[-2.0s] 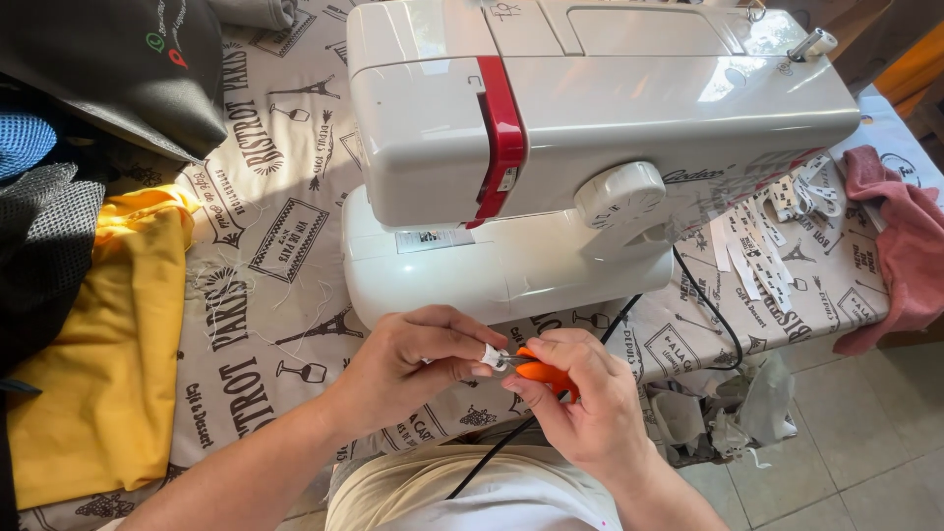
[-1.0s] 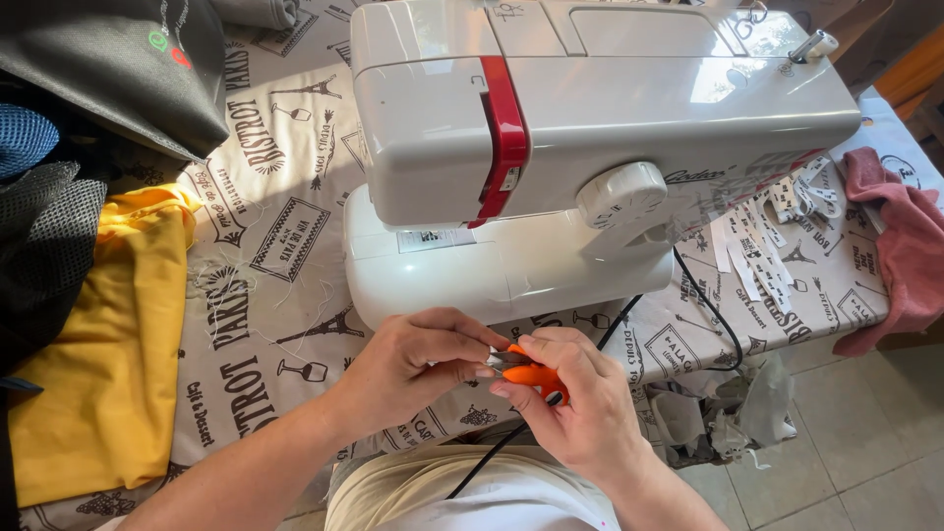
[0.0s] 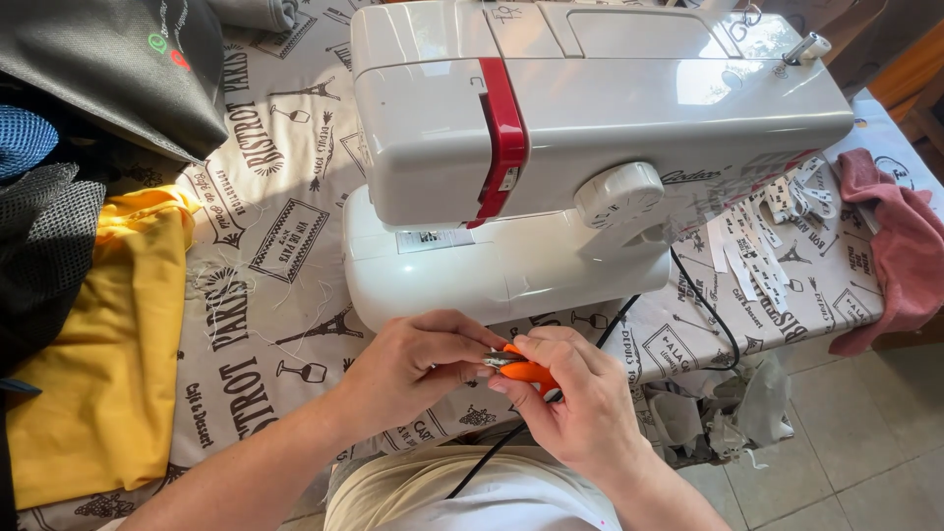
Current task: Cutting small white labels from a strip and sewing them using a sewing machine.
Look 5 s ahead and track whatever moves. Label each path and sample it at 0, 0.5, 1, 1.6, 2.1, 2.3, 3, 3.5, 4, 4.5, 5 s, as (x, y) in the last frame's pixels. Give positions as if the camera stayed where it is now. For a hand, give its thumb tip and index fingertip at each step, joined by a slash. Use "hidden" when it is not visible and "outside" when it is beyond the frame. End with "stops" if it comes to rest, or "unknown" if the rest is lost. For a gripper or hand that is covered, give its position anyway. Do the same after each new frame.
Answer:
orange thread snips: (525, 369) (527, 369) (535, 372) (537, 366) (564, 370) (561, 376) (612, 415) (643, 428) (659, 438) (668, 431) (658, 437)
white printed ribbon loop: (493, 357) (493, 356) (485, 354) (486, 350) (514, 367) (520, 366) (546, 396) (567, 411) (587, 402) (590, 415) (580, 404)
left hand: (484, 367)/(498, 360) (483, 366)/(495, 362) (479, 370)/(472, 375) (473, 363)/(482, 362) (484, 370)/(497, 367) (498, 374)/(496, 367) (544, 382)/(539, 378) (570, 406)/(558, 404) (584, 427)/(569, 409) (583, 420)/(564, 387) (553, 406)/(560, 384)
right hand: (498, 379)/(522, 346) (504, 380)/(525, 346) (508, 389)/(528, 343) (513, 377)/(529, 344) (508, 388)/(523, 324) (509, 376)/(521, 377) (551, 417)/(565, 406) (579, 420)/(591, 404) (594, 419)/(610, 401) (607, 413)/(639, 410) (625, 412)/(612, 400)

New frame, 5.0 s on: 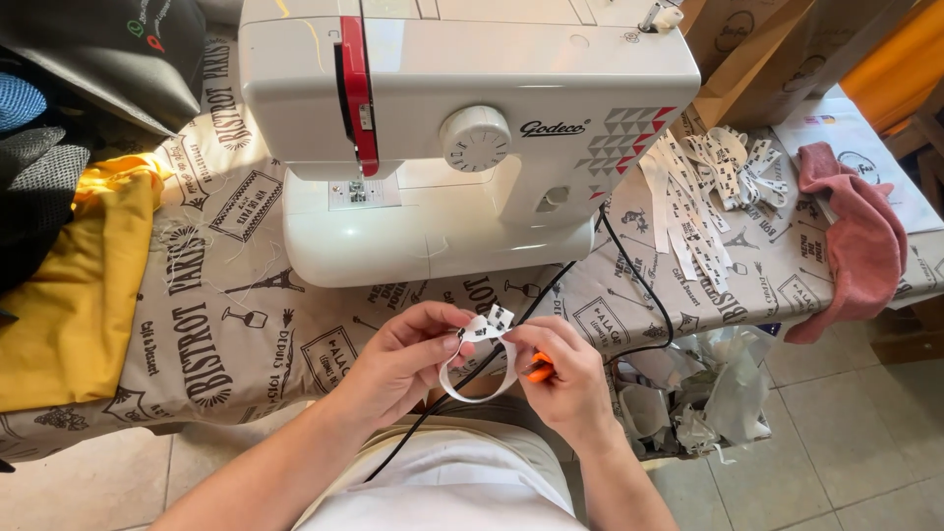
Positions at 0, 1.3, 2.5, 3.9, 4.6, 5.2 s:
orange thread snips: (540, 367) (522, 363) (815, 250) (764, 258) stops
white printed ribbon loop: (481, 342) (482, 320) (763, 242) hidden hidden hidden
left hand: (455, 343)/(462, 323) (468, 284)/(468, 260) (447, 383)/(461, 377) (324, 230)/(267, 191) (315, 231)/(270, 194) (298, 234)/(295, 201)
right hand: (526, 354)/(509, 339) (464, 383)/(489, 349) (773, 229)/(774, 222) (447, 244)/(453, 241) (472, 251)/(472, 231) (377, 210)/(382, 219)

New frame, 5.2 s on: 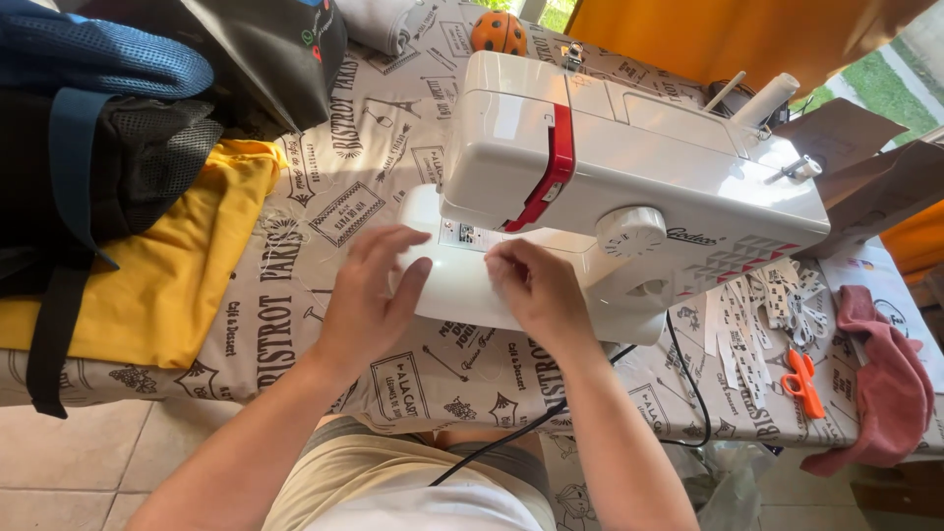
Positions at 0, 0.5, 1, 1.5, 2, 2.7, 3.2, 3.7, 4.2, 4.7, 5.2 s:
white sewing machine extension tray: (454, 285) (454, 285) (454, 285) (454, 285) (454, 285) (456, 285) (420, 279) (278, 267) stops
white hinged bobbin cover: hidden hidden hidden hidden hidden hidden hidden (465, 260) (468, 267) (464, 293) (443, 286)
left hand: (423, 263)/(429, 233) (452, 280)/(465, 259) (416, 269)/(429, 251) (397, 132)/(410, 134) (443, 247)/(394, 221) (448, 262)/(400, 210) (405, 250)/(390, 224) (242, 240)/(246, 236) (425, 289)/(422, 230) (428, 278)/(435, 269) (458, 276)/(454, 262)
right hand: (490, 256)/(488, 265) (474, 313)/(469, 294) (475, 269)/(459, 245) (478, 272)/(465, 243) (488, 310)/(506, 278) (476, 328)/(513, 269) (470, 322)/(504, 274) (475, 330)/(517, 277) (490, 318)/(525, 282) (496, 308)/(525, 280) (497, 309)/(527, 281)

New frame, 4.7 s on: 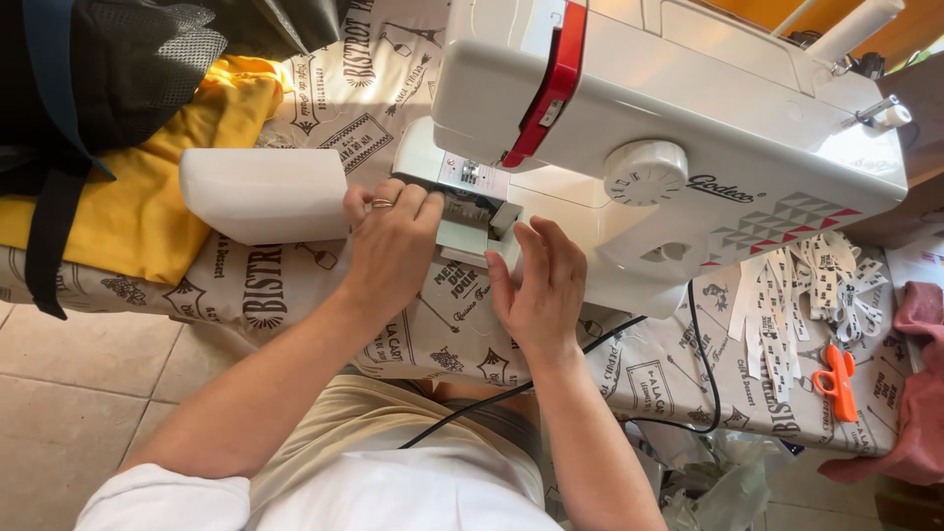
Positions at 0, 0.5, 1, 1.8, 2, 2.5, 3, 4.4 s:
white hinged bobbin cover: (457, 236) (434, 226) stops
metal bobbin case: hidden hidden (459, 216) (454, 270) (454, 297) (410, 314) (441, 323) (463, 316)
left hand: (426, 219)/(433, 209) (458, 220)/(455, 205) (460, 232)/(455, 233) (447, 286)/(442, 288) (444, 311)/(434, 317) (406, 329)/(392, 334) (431, 334)/(423, 332) (444, 324)/(447, 326)
right hand: (487, 254)/(520, 226) (489, 256)/(523, 227) (507, 255)/(524, 231) (501, 252)/(512, 230) (508, 252)/(514, 229) (468, 340)/(441, 337) (545, 336)/(547, 314) (508, 324)/(498, 324)

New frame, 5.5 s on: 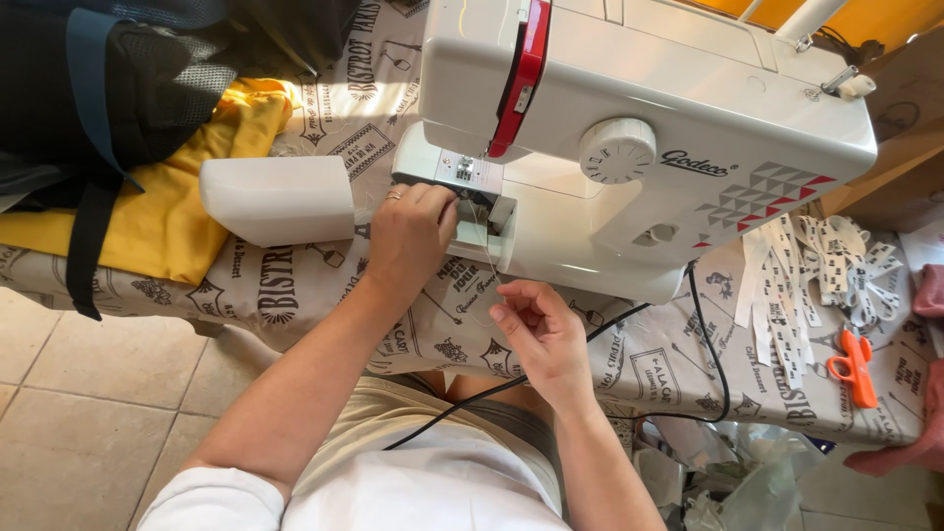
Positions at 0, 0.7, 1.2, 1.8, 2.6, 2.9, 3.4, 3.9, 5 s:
white sewing machine extension tray: (279, 199) (279, 199) (279, 199) (279, 199) (279, 199) (279, 199) (295, 193) (325, 210) (453, 217)
white hinged bobbin cover: (466, 235) (466, 235) (466, 235) (450, 228) (448, 231) (445, 225) (444, 192) (444, 192) hidden
left hand: (450, 202)/(451, 202) (451, 198)/(442, 204) (456, 220)/(464, 217) (421, 238)/(437, 205) (418, 216)/(422, 215) (410, 240)/(438, 172) (338, 236)/(313, 122) (315, 270)/(312, 156) (487, 314)/(493, 261)
right hand: (498, 308)/(502, 293) (492, 313)/(493, 303) (526, 314)/(522, 312) (482, 226)/(473, 208) (493, 234)/(491, 225) (498, 235)/(495, 226) (502, 240)/(499, 227) (537, 243)/(536, 228) (751, 324)/(756, 304)

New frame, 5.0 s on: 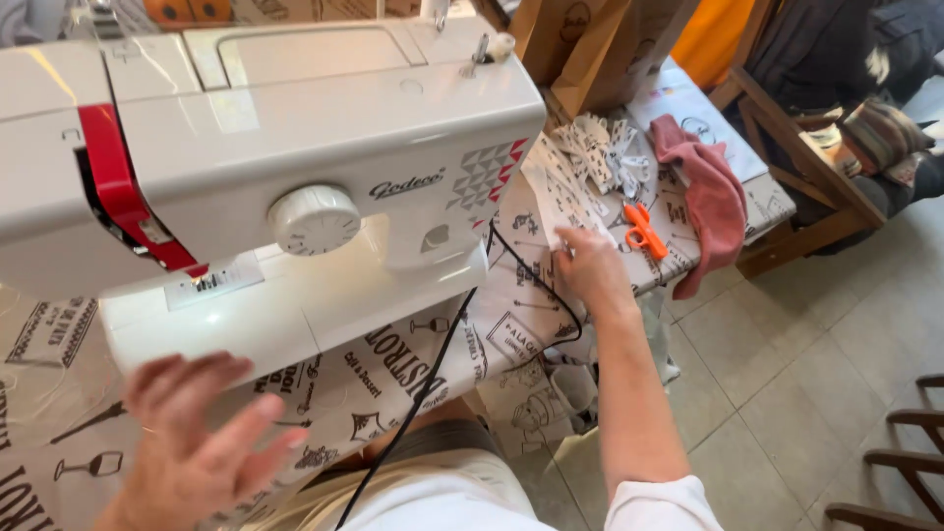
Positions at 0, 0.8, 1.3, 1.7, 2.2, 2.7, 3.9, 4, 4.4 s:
long white printed ribbon strip: (558, 221) (516, 349) (440, 366) (384, 356) (352, 394) (300, 413) (294, 424) (297, 421) (309, 384)
left hand: (310, 428)/(269, 390) (510, 387)/(516, 295) (385, 452)/(399, 435) (241, 455)/(244, 443) (193, 446)/(198, 424) (312, 429)/(309, 424) (292, 423)/(285, 420) (295, 418)/(288, 404) (300, 410)/(308, 390)
right hand: (560, 251)/(556, 230) (557, 308)/(566, 273) (539, 281)/(542, 252) (564, 261)/(558, 251) (475, 291)/(491, 255) (339, 367)/(325, 360) (312, 404)/(307, 375) (309, 403)/(311, 368) (329, 377)/(354, 342)

